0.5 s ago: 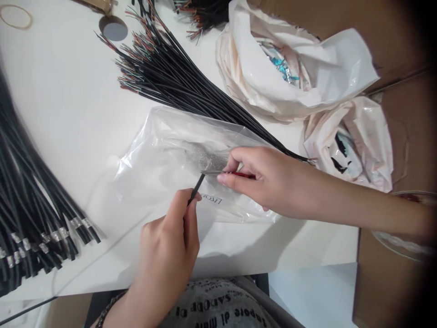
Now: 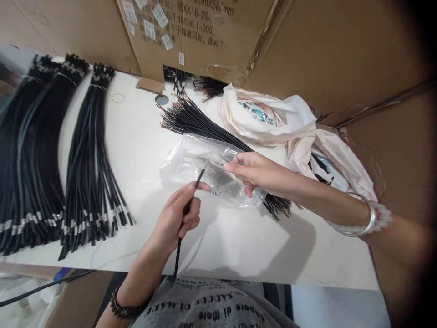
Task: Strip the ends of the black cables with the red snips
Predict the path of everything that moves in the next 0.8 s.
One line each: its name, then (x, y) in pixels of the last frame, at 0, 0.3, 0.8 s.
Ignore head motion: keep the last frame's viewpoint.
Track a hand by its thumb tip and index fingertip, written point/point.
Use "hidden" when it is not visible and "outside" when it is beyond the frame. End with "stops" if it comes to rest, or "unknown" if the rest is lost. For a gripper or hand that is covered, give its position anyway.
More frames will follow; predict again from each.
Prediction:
single black cable: (188, 206) (123, 262) (186, 224)
red snips: (224, 165) (231, 172) (234, 176)
left hand: (195, 182)/(207, 189) (167, 178)/(180, 181) (207, 180)/(203, 194)
right hand: (220, 165)/(235, 170) (224, 175)/(241, 183) (229, 178)/(241, 187)

